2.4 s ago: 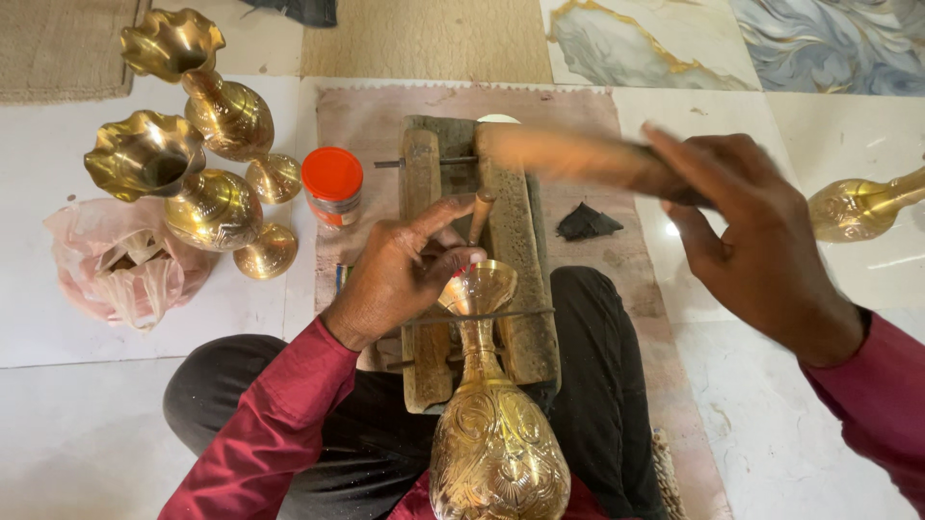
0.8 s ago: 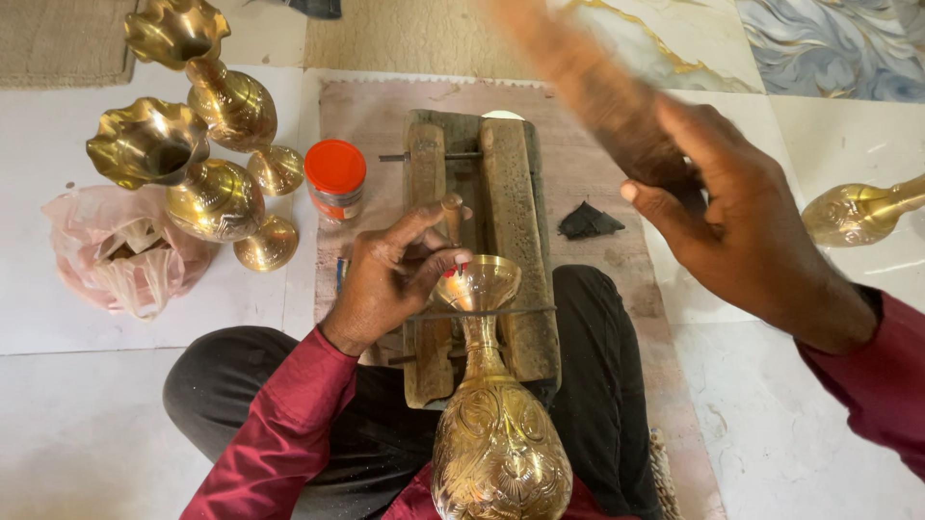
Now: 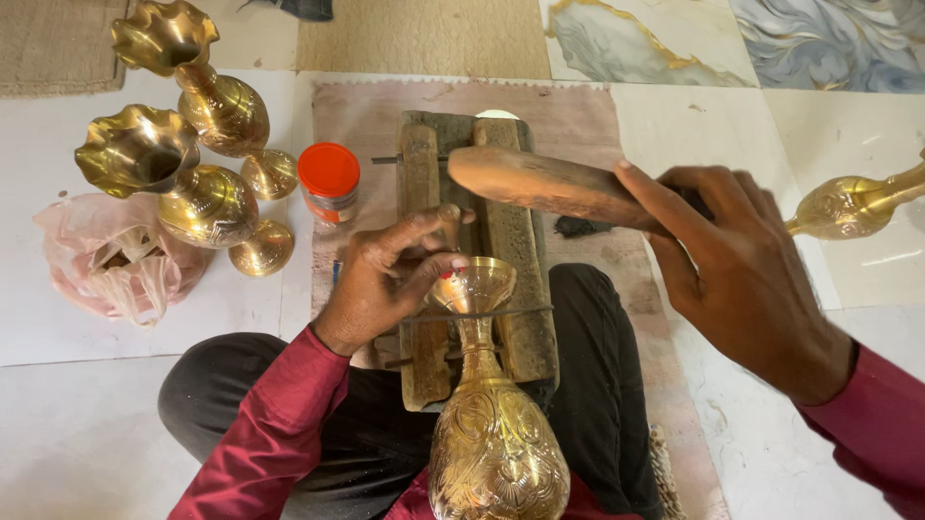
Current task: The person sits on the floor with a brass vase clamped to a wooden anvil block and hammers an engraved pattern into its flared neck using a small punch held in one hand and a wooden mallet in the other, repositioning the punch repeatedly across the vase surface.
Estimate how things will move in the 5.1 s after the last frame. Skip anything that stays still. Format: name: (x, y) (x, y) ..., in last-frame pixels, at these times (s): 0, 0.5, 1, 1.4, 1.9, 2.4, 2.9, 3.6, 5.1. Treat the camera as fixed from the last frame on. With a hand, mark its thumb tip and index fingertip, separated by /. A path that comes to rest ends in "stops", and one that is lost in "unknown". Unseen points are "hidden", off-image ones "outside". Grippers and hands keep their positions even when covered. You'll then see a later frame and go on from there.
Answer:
wooden mallet stick: (571, 189) (622, 230) (610, 250) (694, 213) (621, 245) (710, 241) (654, 261) (631, 277) (716, 264)
small engraving punch: (451, 235) (487, 272) (481, 267) (494, 262) (493, 262) (514, 267) (519, 265) (525, 270) (538, 262)
left hand: (452, 265)/(458, 212) (469, 289)/(496, 249) (472, 283)/(493, 244) (472, 285)/(498, 244) (471, 279)/(506, 245) (490, 287)/(526, 247) (493, 289)/(534, 249) (499, 297)/(538, 261) (500, 282)/(552, 245)
right hand: (659, 240)/(628, 172) (668, 273)/(686, 200) (673, 273)/(667, 225) (671, 276)/(669, 235) (674, 300)/(673, 239) (681, 301)/(721, 248) (680, 301)/(706, 251) (682, 315)/(700, 269) (661, 318)/(701, 269)

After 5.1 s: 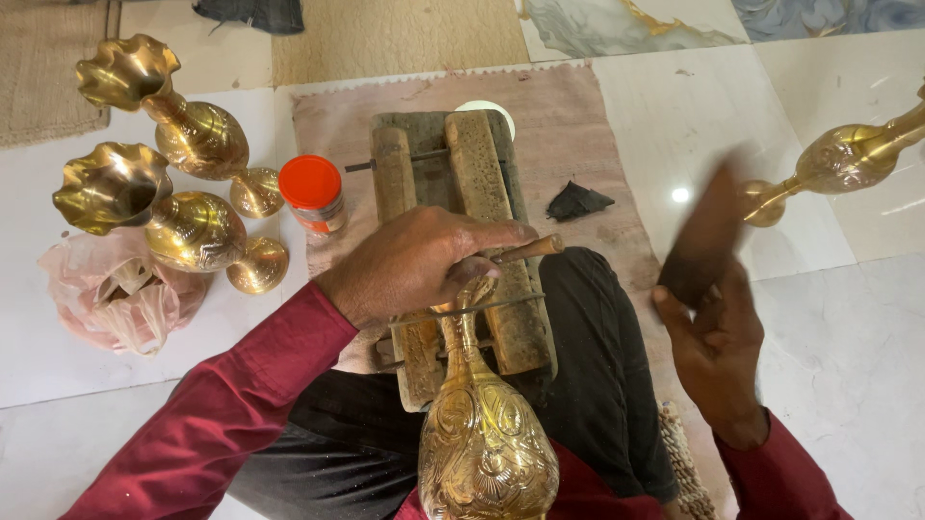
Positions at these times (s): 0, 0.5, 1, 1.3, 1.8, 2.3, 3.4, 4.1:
wooden mallet stick: (705, 234) (640, 258) (632, 273) (626, 259) (586, 219) (628, 204) (638, 258) (644, 300)
small engraving punch: (522, 251) (522, 251) (535, 257) (485, 246) (472, 269) (477, 261) (499, 221) (546, 263)
left hand: (486, 275)/(534, 233) (504, 278)/(535, 234) (495, 272)/(542, 242) (482, 268)/(496, 230) (468, 280)/(473, 244) (467, 280)/(469, 243) (483, 259)/(514, 206) (509, 277)/(551, 254)
right hand: (656, 295)/(690, 240) (657, 306)/(675, 251) (641, 322)/(664, 266) (645, 306)/(665, 249) (654, 260)/(649, 202) (658, 254)/(664, 187) (624, 325)/(638, 273) (617, 351)/(646, 307)

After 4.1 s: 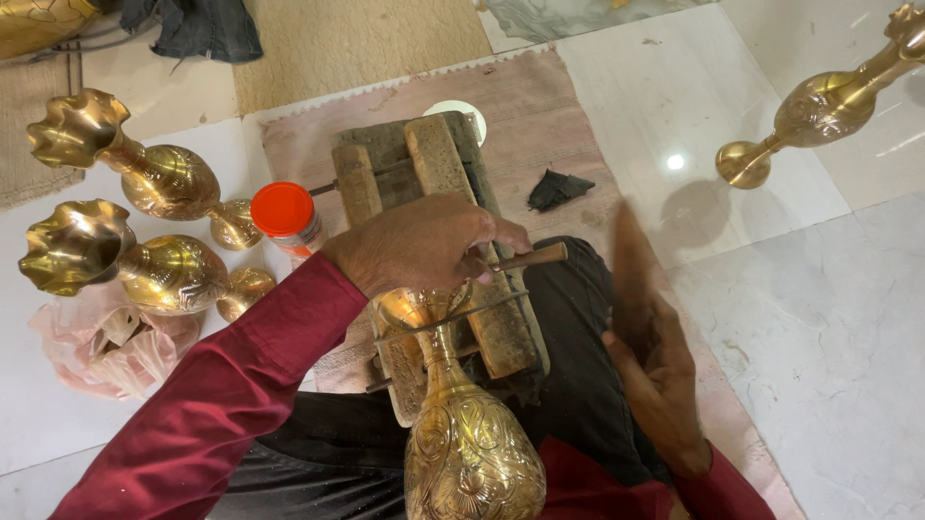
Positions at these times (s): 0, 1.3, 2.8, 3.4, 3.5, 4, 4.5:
wooden mallet stick: (633, 282) (599, 268) (583, 226) (547, 227) (558, 232) (596, 254) (665, 238)
small engraving punch: (526, 259) (506, 251) (452, 252) (447, 259) (439, 253) (494, 244) (514, 248)
left hand: (491, 278)/(530, 249) (456, 271)/(512, 234) (433, 281)/(459, 236) (419, 286)/(446, 245) (427, 282)/(449, 247) (480, 278)/(496, 232) (490, 275)/(517, 230)
right hand: (611, 336)/(636, 288) (623, 314)/(643, 258) (628, 275)/(620, 210) (635, 261)/(616, 200) (638, 270)/(602, 215) (625, 303)/(631, 241) (643, 296)/(663, 240)

